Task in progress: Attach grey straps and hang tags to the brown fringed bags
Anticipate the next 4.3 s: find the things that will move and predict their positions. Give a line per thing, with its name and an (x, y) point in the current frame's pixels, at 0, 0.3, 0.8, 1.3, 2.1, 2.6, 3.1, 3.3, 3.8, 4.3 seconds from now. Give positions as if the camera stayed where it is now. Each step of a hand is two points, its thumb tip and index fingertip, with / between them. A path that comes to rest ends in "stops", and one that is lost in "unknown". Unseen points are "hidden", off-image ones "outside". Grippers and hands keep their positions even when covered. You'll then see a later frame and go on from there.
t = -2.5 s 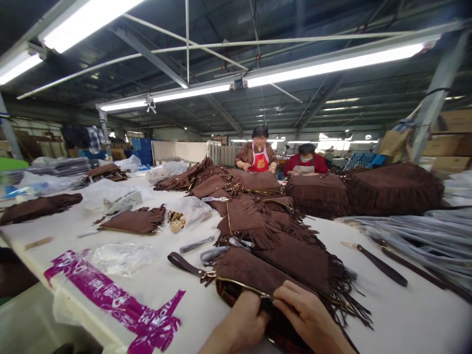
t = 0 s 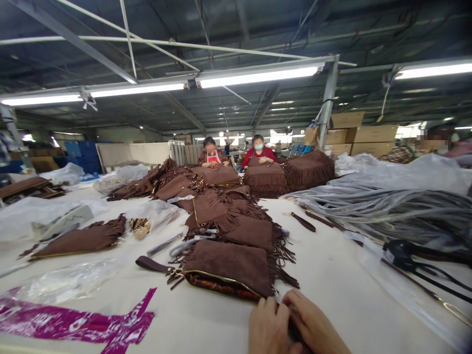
brown fringed bag: (230, 268) (230, 271) (232, 268) (229, 268) (226, 268) (248, 270) (234, 273) (220, 263) (236, 263) (236, 263)
left hand: (293, 348)/(288, 315) (287, 321)/(289, 311) (220, 271)/(223, 278) (267, 315)/(266, 303) (267, 300)/(259, 290) (196, 281)/(205, 280) (191, 280)/(198, 284) (193, 273)/(195, 280) (172, 251)/(175, 254) (174, 254)/(179, 252)
right hand: (288, 309)/(283, 314) (285, 307)/(284, 313) (291, 293)/(298, 295) (282, 299)/(287, 301) (279, 289)/(287, 291) (315, 303)/(324, 306) (270, 266)/(281, 283) (229, 252)/(236, 266) (181, 224)/(181, 232) (135, 240)/(137, 238)

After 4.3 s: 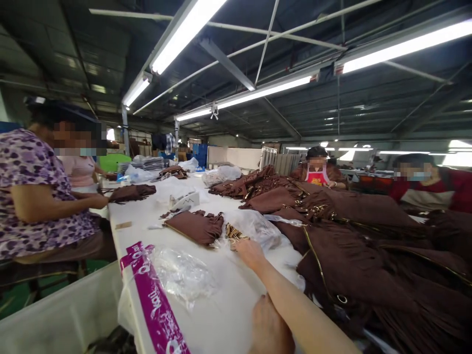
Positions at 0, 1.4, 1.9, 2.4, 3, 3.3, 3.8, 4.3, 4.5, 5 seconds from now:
left hand: (286, 316)/(292, 313) outside outside outside outside outside outside outside outside outside
right hand: (232, 248)/(234, 246) outside outside outside outside outside outside outside outside unknown

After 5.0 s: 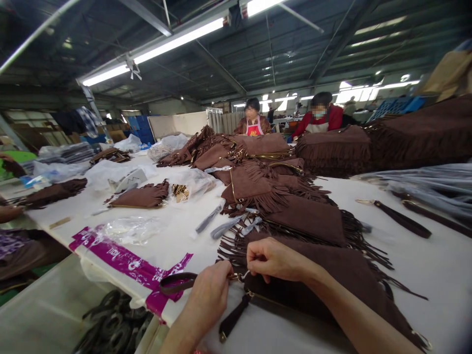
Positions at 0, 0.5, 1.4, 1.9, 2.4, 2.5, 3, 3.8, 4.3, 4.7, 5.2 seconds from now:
tan hang tag with string: hidden hidden hidden hidden hidden hidden hidden hidden (266, 248) (262, 251) (255, 251)
left hand: (223, 277)/(231, 283) (224, 275)/(232, 282) (228, 281)/(230, 284) (223, 278)/(228, 288) (222, 273)/(228, 286) (224, 273)/(228, 286) (231, 267)/(220, 282) (229, 269)/(234, 270) (227, 270)/(234, 268) (224, 279)/(232, 269) (229, 294)/(235, 280)
right hand: (253, 268)/(254, 273) (250, 271)/(250, 275) (252, 264)/(252, 271) (249, 270)/(247, 275) (249, 269)/(248, 275) (249, 270)/(248, 275) (248, 270)/(246, 277) (247, 272)/(245, 278) (244, 272)/(242, 277) (239, 275)/(234, 275) (239, 278)/(236, 284)

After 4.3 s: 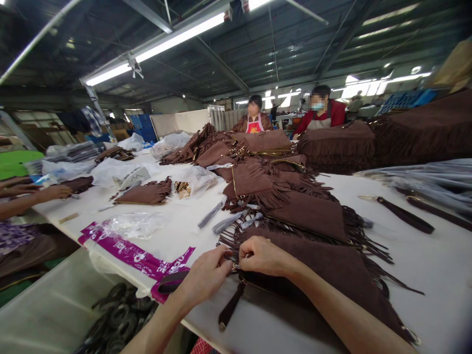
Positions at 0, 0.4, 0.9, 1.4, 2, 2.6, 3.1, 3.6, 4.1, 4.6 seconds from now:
tan hang tag with string: (265, 241) (262, 244) (256, 245) (253, 244) (248, 237) (251, 237) (253, 258) (251, 261) (248, 265) (244, 262)
left hand: (228, 262)/(235, 261) (225, 270)/(233, 261) (230, 283)/(235, 272) (217, 259)/(216, 262) (237, 259)/(235, 257) (233, 255)/(230, 265) (227, 258)/(229, 259) (247, 263)/(248, 252) (244, 276)/(248, 253) (240, 259)/(234, 258)
right hand: (244, 264)/(243, 268) (239, 267)/(235, 267) (240, 270)/(237, 275) (247, 261)/(244, 263) (237, 253)/(236, 261) (241, 250)/(236, 259) (259, 259)/(257, 254) (242, 253)/(236, 252) (243, 252)/(234, 265) (249, 247)/(246, 255)

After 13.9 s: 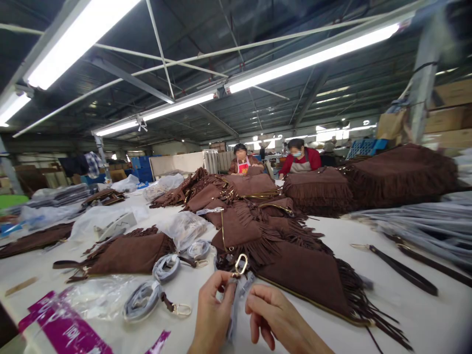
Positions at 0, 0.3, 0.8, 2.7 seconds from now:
grey strap with gold clasps: (236, 293) (242, 292) (244, 303) hidden
brown fringed bag: (302, 275) (302, 275) (302, 275) (292, 313)
left hand: (234, 282)/(237, 287) (240, 290)/(246, 294) (248, 280)/(241, 296) (268, 352)/(273, 342)
right hand: (244, 299)/(245, 312) (244, 293)/(245, 305) (244, 295)/(245, 295) unknown

